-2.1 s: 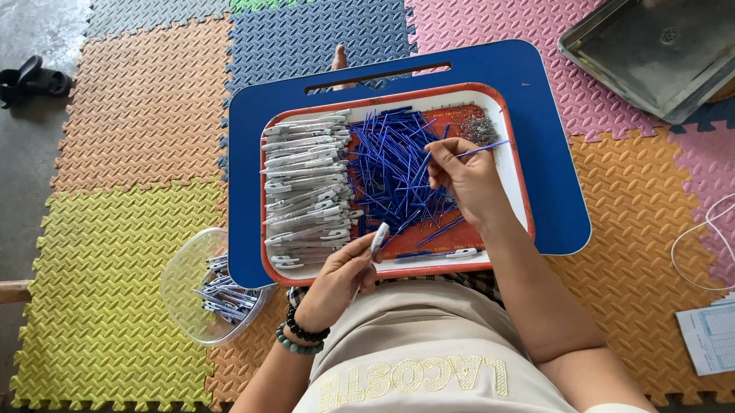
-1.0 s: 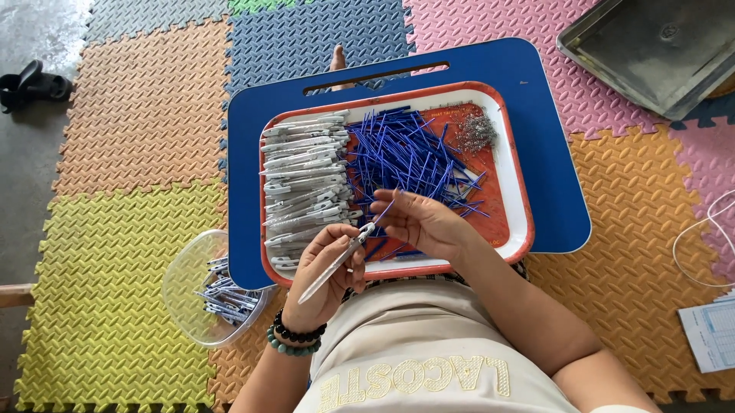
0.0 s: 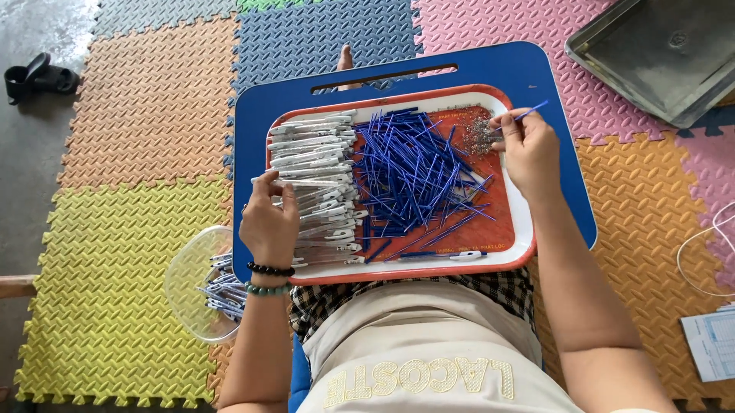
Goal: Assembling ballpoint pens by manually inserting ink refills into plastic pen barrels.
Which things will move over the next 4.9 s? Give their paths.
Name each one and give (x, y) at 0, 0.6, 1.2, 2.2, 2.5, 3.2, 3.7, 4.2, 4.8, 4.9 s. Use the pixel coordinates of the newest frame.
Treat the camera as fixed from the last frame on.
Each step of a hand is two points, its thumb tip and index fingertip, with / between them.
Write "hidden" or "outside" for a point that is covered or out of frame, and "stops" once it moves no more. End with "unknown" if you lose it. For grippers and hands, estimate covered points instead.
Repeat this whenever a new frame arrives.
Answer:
white and clear pen barrel: (442, 257) (442, 257) (398, 219) (393, 237) (394, 238) (399, 260) (388, 272) (382, 260) (374, 281) (371, 285)
blue ink refill: (519, 117) (520, 119) (496, 165) (443, 240) (431, 259) (439, 185) (443, 161) hidden hidden hidden
left hand: (284, 186)/(274, 174) (418, 241)/(422, 238) (392, 221)/(398, 196) (389, 238)/(390, 211) (388, 239)/(387, 213) (394, 258)/(401, 238) (385, 266)/(395, 250) (375, 246)/(389, 237) (366, 264)/(384, 254) (363, 268)/(381, 259)
right hand: (504, 114)/(497, 121) (501, 120)/(490, 124) (468, 164)/(466, 170) (398, 233)/(403, 230) (397, 238)/(399, 238) (408, 192)/(405, 199) (413, 181)/(413, 189) (400, 202)/(372, 211) (401, 208)/(381, 209) (401, 211)/(383, 213)

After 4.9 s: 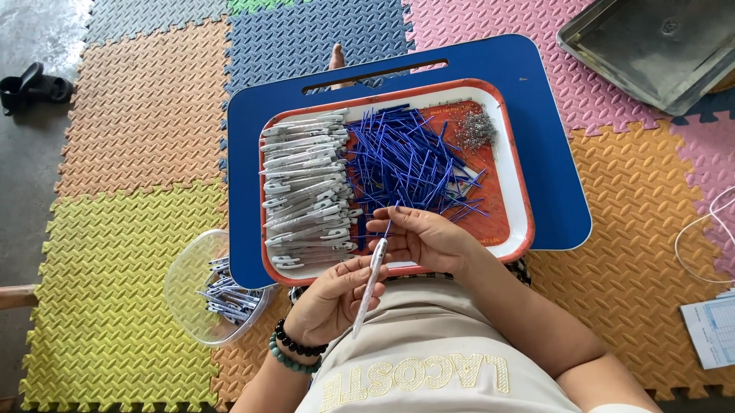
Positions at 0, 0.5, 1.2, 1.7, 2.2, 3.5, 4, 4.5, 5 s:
white and clear pen barrel: (369, 286) (361, 300) (339, 282) (332, 272) (335, 280) (256, 143) hidden hidden hidden
bunch of assembled pens: (231, 293) (231, 293) (231, 293) (231, 293) (231, 293) (231, 293) (231, 293) (223, 270) (227, 264)
blue ink refill: (389, 224) (391, 225) (390, 234) (390, 235) (391, 233) (513, 108) (522, 142) (517, 156) (525, 152)
left hand: (360, 269)/(378, 259) (356, 277)/(377, 261) (342, 262)/(354, 254) (336, 257)/(347, 252) (337, 264)/(349, 263) (274, 146)/(272, 145) (237, 140)/(231, 122) (228, 261)/(189, 279) (238, 248)/(199, 276)
right hand: (397, 211)/(379, 214) (403, 200)/(386, 213) (405, 206)/(394, 222) (403, 212)/(391, 224) (395, 223)/(386, 235) (481, 123)/(485, 112) (491, 155)/(501, 143) (501, 153)/(505, 149) (504, 153)/(512, 150)

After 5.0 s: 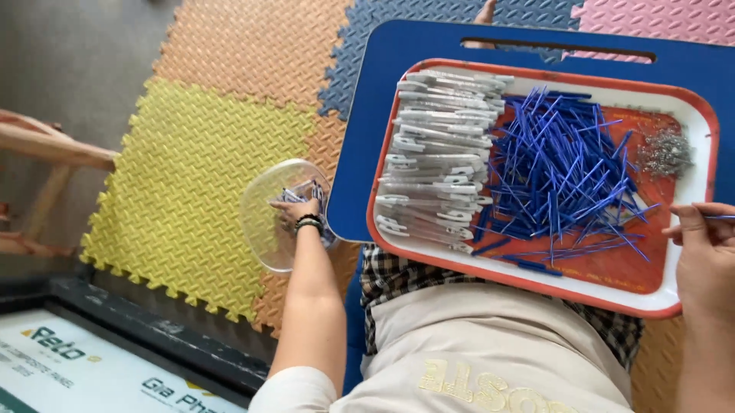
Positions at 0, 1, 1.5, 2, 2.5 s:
bunch of assembled pens: (310, 209) (321, 208) (318, 208) (315, 206) (273, 205)
blue ink refill: (718, 217) (733, 228) outside outside hidden
left hand: (313, 189)/(269, 203) (339, 227)/(303, 195) (327, 222)/(305, 215) (322, 222)/(305, 217) (268, 193)/(270, 194)
right hand: (684, 206)/(697, 206) (718, 216)/(715, 213) (726, 222)/(714, 220) (718, 218)/(725, 216) outside

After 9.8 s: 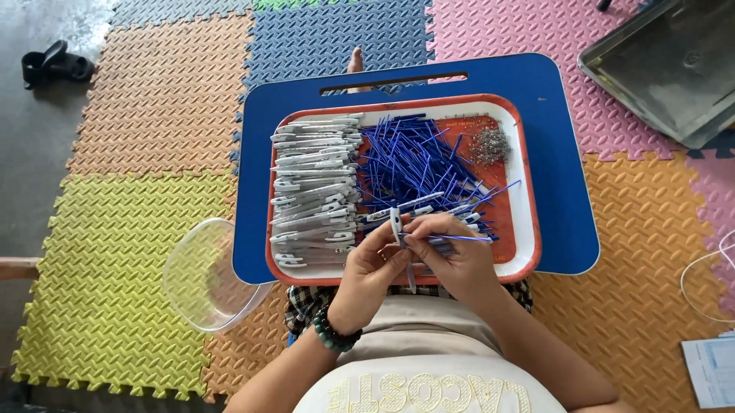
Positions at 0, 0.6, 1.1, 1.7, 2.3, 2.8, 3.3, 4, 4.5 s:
white and clear pen barrel: (403, 249) (381, 228) (383, 223) (378, 244) (357, 228) (331, 235) (310, 225) (285, 192) (268, 73)
blue ink refill: (451, 237) (433, 249) (449, 199) (469, 143) (408, 172) (422, 184) (423, 184) (437, 149) (558, 95)
blue ink refill: hidden hidden hidden hidden hidden hidden (369, 190) (428, 153) (531, 86)
left hand: (407, 253)/(405, 217) (388, 238)/(382, 199) (385, 227)/(380, 190) (384, 245)/(390, 213) (359, 218)/(355, 183) (336, 215)/(347, 213) (311, 208)/(329, 206) (273, 185)/(289, 172) (265, 85)/(268, 84)
right hand: (404, 239)/(409, 239) (382, 236)/(390, 233) (400, 204)/(403, 193) (425, 133)/(415, 139) (381, 163)/(368, 176) (383, 180)/(364, 186) (385, 181)/(367, 177) (451, 139)/(432, 148) (536, 72)/(526, 82)

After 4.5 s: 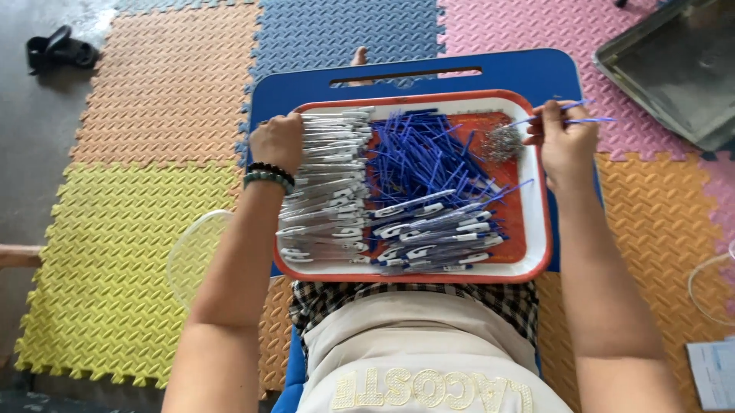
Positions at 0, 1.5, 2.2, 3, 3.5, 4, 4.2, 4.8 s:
white and clear pen barrel: hidden (373, 239) (398, 253) (390, 249) (396, 261) (385, 275) (381, 273) (356, 269)
blue ink refill: (546, 115) (487, 208) (452, 255) (430, 196) (426, 202) hidden hidden hidden
left hand: (290, 131)/(292, 130) (374, 212)/(383, 200) (399, 252)/(400, 211) (387, 243)/(386, 209) (395, 257)/(397, 224) (386, 269)/(392, 237) (382, 263)/(386, 231) (361, 246)/(373, 243)
right hand: (549, 101)/(540, 112) (439, 217)/(448, 210) (405, 250)/(415, 248) (411, 220)/(420, 182) (400, 206)/(400, 213) (439, 151)/(426, 153) (430, 158)/(425, 152) (414, 195)/(392, 196)

